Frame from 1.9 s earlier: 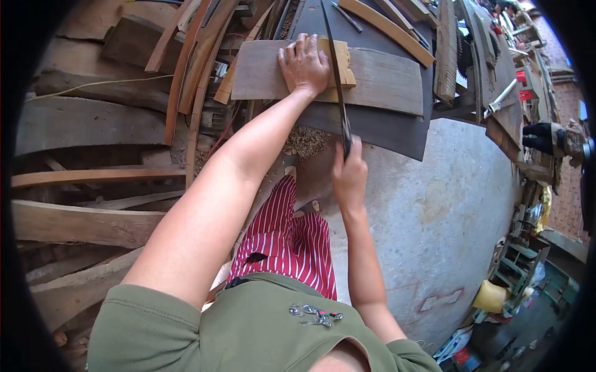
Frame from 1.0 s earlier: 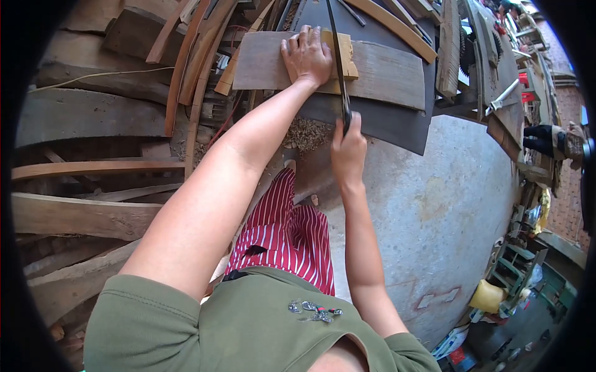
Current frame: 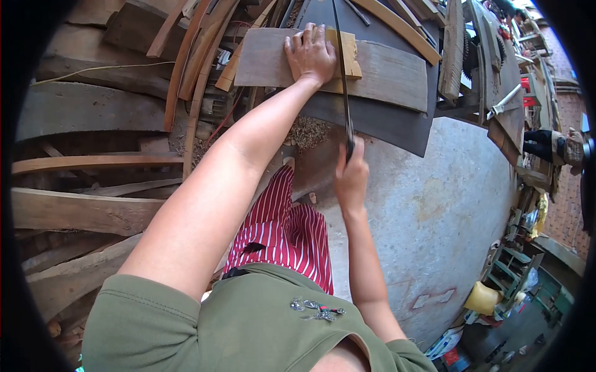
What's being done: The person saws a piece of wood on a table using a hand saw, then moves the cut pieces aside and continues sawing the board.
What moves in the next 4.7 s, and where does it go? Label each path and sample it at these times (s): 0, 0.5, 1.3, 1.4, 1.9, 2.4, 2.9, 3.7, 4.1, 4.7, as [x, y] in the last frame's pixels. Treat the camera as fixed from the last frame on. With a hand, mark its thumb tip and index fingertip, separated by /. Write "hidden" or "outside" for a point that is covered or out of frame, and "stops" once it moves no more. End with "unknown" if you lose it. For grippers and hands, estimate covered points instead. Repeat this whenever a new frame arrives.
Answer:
hand saw with black handle: [344, 74] [344, 82] [344, 83] [347, 107] [346, 95] [346, 77] [344, 64] [346, 91] [347, 91] [348, 99]
right hand: [344, 147]/[351, 140] [344, 157]/[352, 150] [344, 161]/[351, 153] [345, 182]/[351, 174] [345, 174]/[351, 166] [348, 149]/[355, 145] [347, 133]/[355, 129] [349, 170]/[354, 163] [347, 168]/[353, 161] [349, 178]/[354, 171]

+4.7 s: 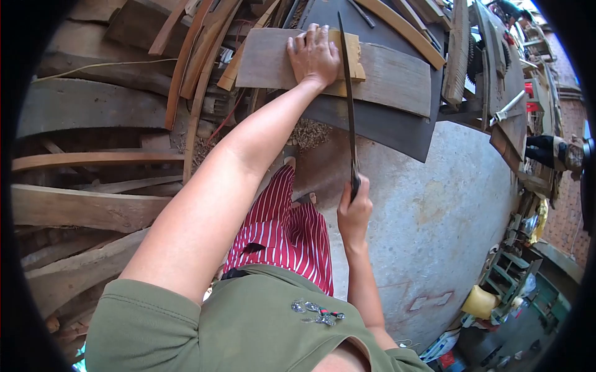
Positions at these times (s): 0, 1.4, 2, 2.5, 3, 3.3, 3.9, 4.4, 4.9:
hand saw with black handle: [350, 102] [346, 55] [348, 58] [346, 58] [347, 67] [349, 96] [351, 109] [350, 95] [349, 73]
right hand: [349, 183]/[354, 175] [347, 117]/[355, 117] [346, 119]/[354, 114] [345, 123]/[351, 117] [346, 135]/[352, 129] [347, 177]/[353, 170] [348, 185]/[353, 177] [348, 172]/[353, 165] [348, 145]/[354, 138]

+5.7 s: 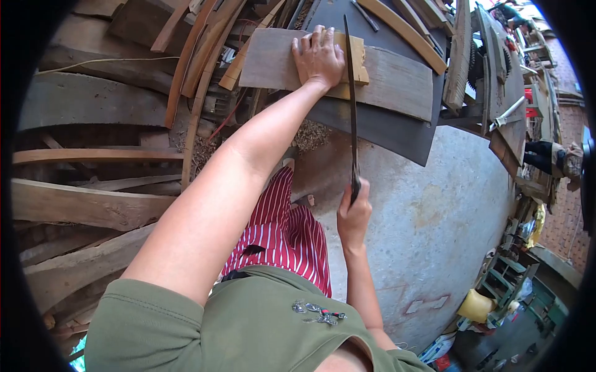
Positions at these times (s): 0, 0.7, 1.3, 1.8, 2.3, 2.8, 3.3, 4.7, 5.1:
hand saw with black handle: [353, 104] [350, 51] [349, 56] [349, 57] [350, 67] [351, 85] [352, 106] [350, 55] [352, 82]
right hand: [349, 185]/[355, 177] [350, 117]/[356, 116] [348, 122]/[354, 118] [349, 122]/[355, 119] [350, 135]/[356, 129] [350, 162]/[357, 155] [350, 190]/[356, 182] [348, 123]/[355, 120] [350, 155]/[357, 149]

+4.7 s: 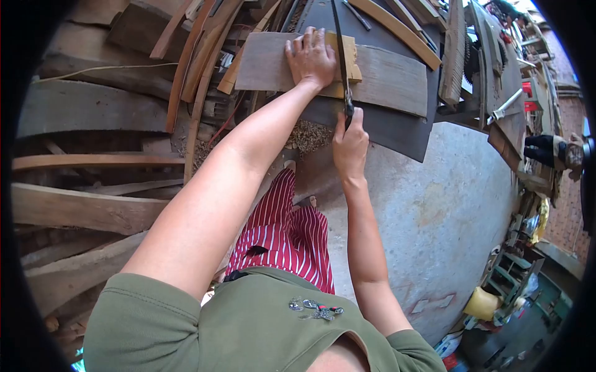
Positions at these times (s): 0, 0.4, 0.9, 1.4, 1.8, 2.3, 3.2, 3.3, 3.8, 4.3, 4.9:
hand saw with black handle: [342, 54] [345, 81] [347, 95] [347, 100] [345, 88] [345, 71] [343, 69] [343, 55] [343, 58] [343, 77] [342, 67]
right hand: [343, 122]/[350, 118] [346, 153]/[352, 147] [348, 172]/[353, 168] [345, 179]/[349, 173] [343, 162]/[350, 155] [345, 139]/[351, 137] [344, 138]/[350, 133] [345, 119]/[350, 117] [343, 123]/[350, 119] [342, 148]/[348, 145] [342, 132]/[348, 127]

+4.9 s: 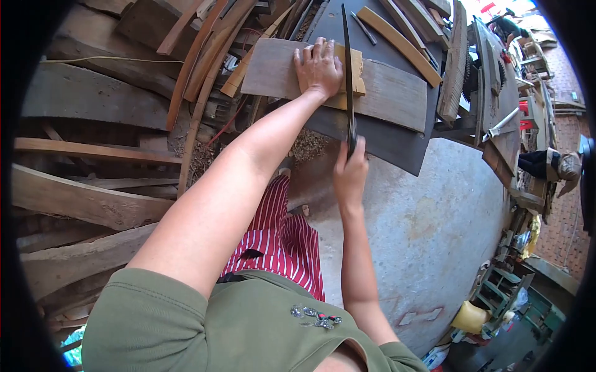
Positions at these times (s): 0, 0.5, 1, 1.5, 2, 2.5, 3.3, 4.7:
hand saw with black handle: [349, 79] [350, 98] [350, 116] [351, 122] [352, 95] [352, 109] [352, 81] [353, 112]
right hand: [344, 142]/[350, 137] [344, 171]/[350, 164] [343, 192]/[349, 184] [342, 194]/[348, 189] [343, 163]/[350, 161] [345, 184]/[349, 180] [348, 148]/[355, 144] [345, 185]/[351, 178]

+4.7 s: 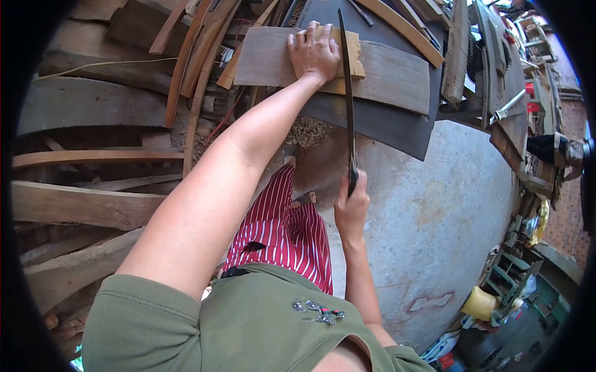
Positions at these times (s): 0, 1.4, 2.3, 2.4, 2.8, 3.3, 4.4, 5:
hand saw with black handle: [349, 97] [345, 54] [348, 111] [347, 88] [348, 107] [347, 103] [349, 101] [348, 114]
right hand: [345, 173]/[352, 166] [344, 121]/[352, 117] [344, 194]/[350, 186] [343, 167]/[350, 159] [342, 187]/[348, 180] [343, 183]/[348, 178] [342, 183]/[348, 177] [339, 194]/[346, 185]

